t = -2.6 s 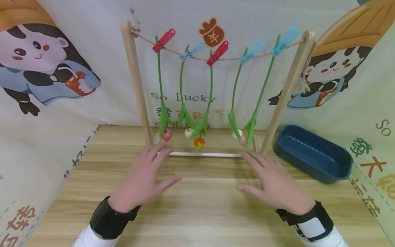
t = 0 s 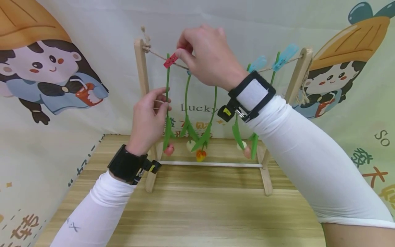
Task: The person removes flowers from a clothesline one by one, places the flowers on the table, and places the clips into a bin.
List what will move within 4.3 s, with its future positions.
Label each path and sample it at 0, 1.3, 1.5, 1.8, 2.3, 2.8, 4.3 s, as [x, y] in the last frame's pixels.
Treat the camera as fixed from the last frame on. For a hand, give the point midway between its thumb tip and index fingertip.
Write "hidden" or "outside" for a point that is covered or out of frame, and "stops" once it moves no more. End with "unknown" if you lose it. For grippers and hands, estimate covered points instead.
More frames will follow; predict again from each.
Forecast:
pink tulip: [167, 110] [163, 125] [168, 141] [181, 163] [173, 187] [171, 196] [170, 200]
red clip: [173, 59] [231, 91] [250, 116] [281, 134] [303, 143] [307, 154] [302, 164]
left hand: [167, 98] [163, 125] [171, 139] [182, 160] [192, 177] [195, 186] [192, 184]
right hand: [174, 58] [228, 96] [247, 119] [275, 135] [293, 143] [294, 154] [298, 139]

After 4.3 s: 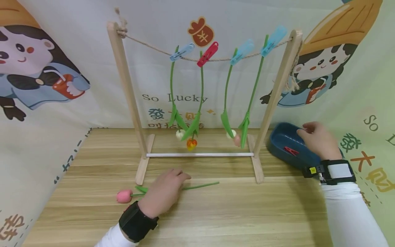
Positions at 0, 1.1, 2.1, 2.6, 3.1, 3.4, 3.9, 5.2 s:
white tulip: [172, 98] [172, 98] [171, 100] [169, 101] [166, 101] [164, 103] [154, 111] [158, 171]
pale blue clip: [181, 53] [181, 53] [181, 54] [181, 56] [182, 55] [187, 53] [198, 58] [298, 130]
left hand: [183, 177] [160, 110] [170, 96] [168, 97] [166, 99] [164, 102] [157, 110] [173, 163]
right hand: [288, 127] [251, 51] [184, 54] [185, 57] [186, 55] [191, 53] [204, 63] [291, 130]

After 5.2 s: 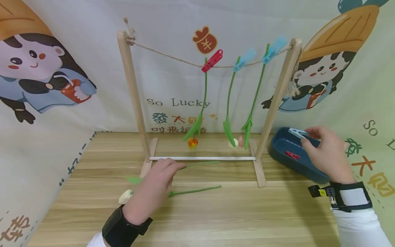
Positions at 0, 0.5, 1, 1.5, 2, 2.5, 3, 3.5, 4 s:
white tulip: [164, 172] [171, 193] [170, 195] [169, 195] [168, 195] [173, 193] stops
pale blue clip: [299, 133] [307, 149] [307, 158] [304, 161] stops
left hand: [177, 165] [184, 182] [186, 189] [184, 188] [183, 186] [182, 171] [179, 141] [187, 116] [197, 103]
right hand: [292, 134] [298, 149] [300, 157] [299, 162] [298, 155] [295, 123] [288, 81] [245, 60] [211, 57]

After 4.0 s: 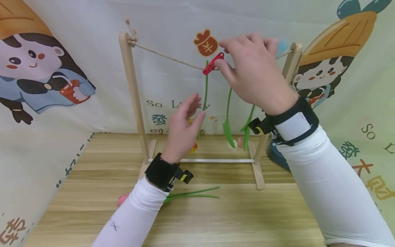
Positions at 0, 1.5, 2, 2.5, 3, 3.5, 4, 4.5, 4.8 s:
orange tulip: [204, 110] [198, 118] [191, 125] [178, 138] [168, 157] [168, 183] [169, 198] stops
red clip: [214, 64] [219, 64] [233, 70] [264, 97] [294, 120] [306, 140] [308, 156] [304, 161] [302, 162]
left hand: [198, 105] [196, 114] [191, 120] [182, 134] [178, 153] [184, 173] [184, 186] [184, 190] [184, 191]
right hand: [212, 59] [218, 63] [234, 71] [263, 99] [288, 120] [298, 138] [298, 155] [296, 161] [296, 162]

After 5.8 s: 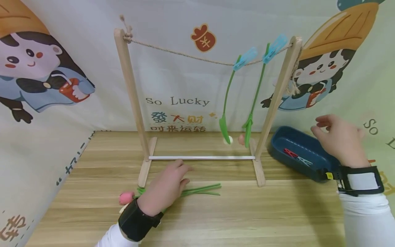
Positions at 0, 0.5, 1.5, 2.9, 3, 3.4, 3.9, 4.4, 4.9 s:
white tulip: [226, 101] [226, 101] [226, 101] [215, 111] [212, 114] [199, 129] [189, 153] [187, 174] [174, 196]
turquoise clip: [245, 59] [245, 59] [245, 60] [254, 52] [257, 54] [276, 74] [297, 104] [310, 137] [310, 153]
left hand: [187, 171] [196, 137] [219, 102] [212, 111] [209, 113] [198, 125] [194, 145] [195, 168] [191, 189]
right hand: [301, 123] [299, 76] [241, 59] [257, 52] [260, 54] [277, 76] [294, 105] [300, 136] [300, 151]

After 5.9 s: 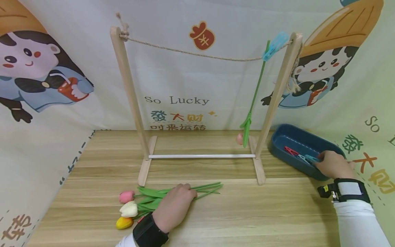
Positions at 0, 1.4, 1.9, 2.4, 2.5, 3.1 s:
white tulip: [172, 201] [185, 206] stops
left hand: [189, 194] [204, 158] [221, 125] [239, 104] [242, 102] [248, 105]
right hand: [303, 159] [315, 105] [314, 53] [274, 42] [271, 41] [273, 46]

